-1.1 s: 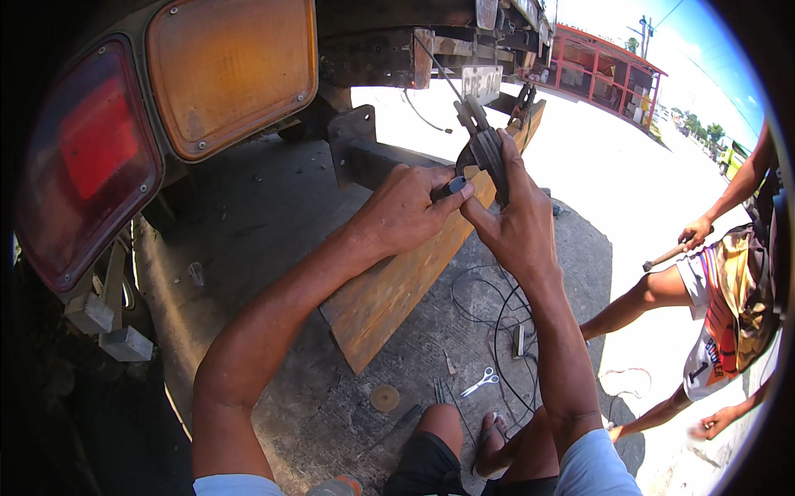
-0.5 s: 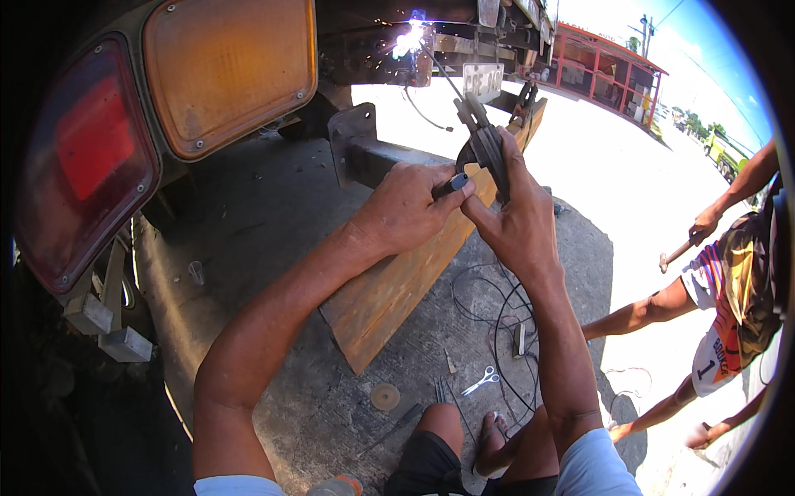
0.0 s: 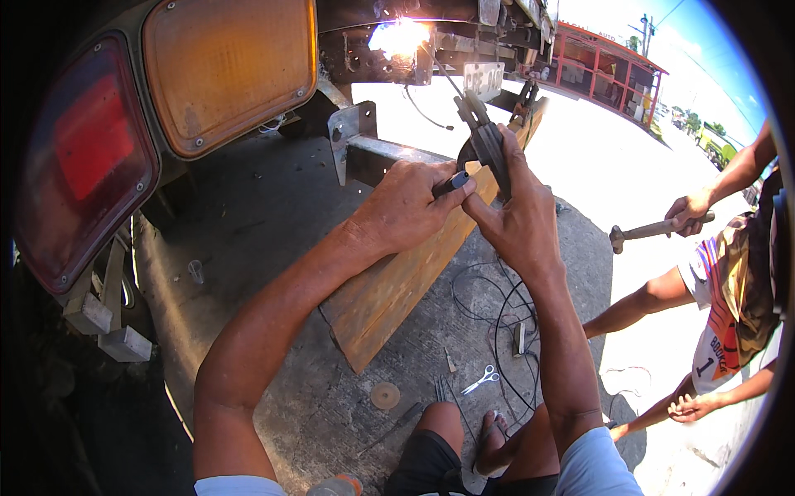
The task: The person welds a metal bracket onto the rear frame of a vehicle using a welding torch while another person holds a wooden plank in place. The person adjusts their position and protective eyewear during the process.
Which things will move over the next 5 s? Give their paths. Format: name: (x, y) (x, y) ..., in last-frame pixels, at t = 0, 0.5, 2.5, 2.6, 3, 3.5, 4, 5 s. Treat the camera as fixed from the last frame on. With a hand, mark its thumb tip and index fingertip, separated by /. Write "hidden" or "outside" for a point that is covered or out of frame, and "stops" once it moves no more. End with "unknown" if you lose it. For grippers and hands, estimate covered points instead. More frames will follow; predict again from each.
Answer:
black welding electrode holder with rod: (486, 141) (486, 140) (487, 141) (487, 140) (490, 136) (490, 133) (498, 131) (496, 127)
left hand: (474, 186)/(460, 180) (473, 185)/(464, 174) (474, 188)/(466, 177) (474, 187)/(466, 176) (477, 184)/(469, 165) (478, 181)/(464, 165) (489, 186)/(469, 166) (481, 184)/(473, 157)
right hand: (468, 188)/(504, 129) (469, 187)/(505, 130) (467, 188)/(507, 128) (467, 188)/(505, 128) (468, 183)/(506, 124) (469, 180)/(506, 122) (474, 181)/(516, 118) (467, 175)/(512, 115)

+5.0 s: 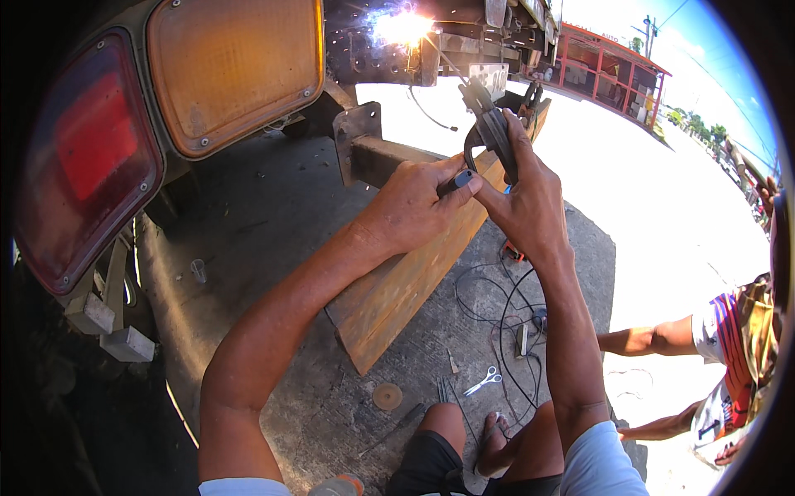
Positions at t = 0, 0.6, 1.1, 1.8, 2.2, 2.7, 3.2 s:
black welding electrode holder with rod: (493, 128) (494, 132) (494, 124) (492, 120) (491, 120) (513, 142) (519, 172)
left hand: (478, 184)/(470, 159) (488, 188)/(465, 167) (484, 182)/(463, 163) (488, 180)/(464, 154) (480, 178)/(463, 159) (487, 185)/(463, 167) (488, 203)/(479, 195)
right hand: (464, 176)/(509, 116) (467, 180)/(509, 119) (469, 171)/(509, 113) (470, 168)/(507, 110) (469, 167)/(508, 109) (486, 188)/(528, 132) (490, 213)/(534, 161)

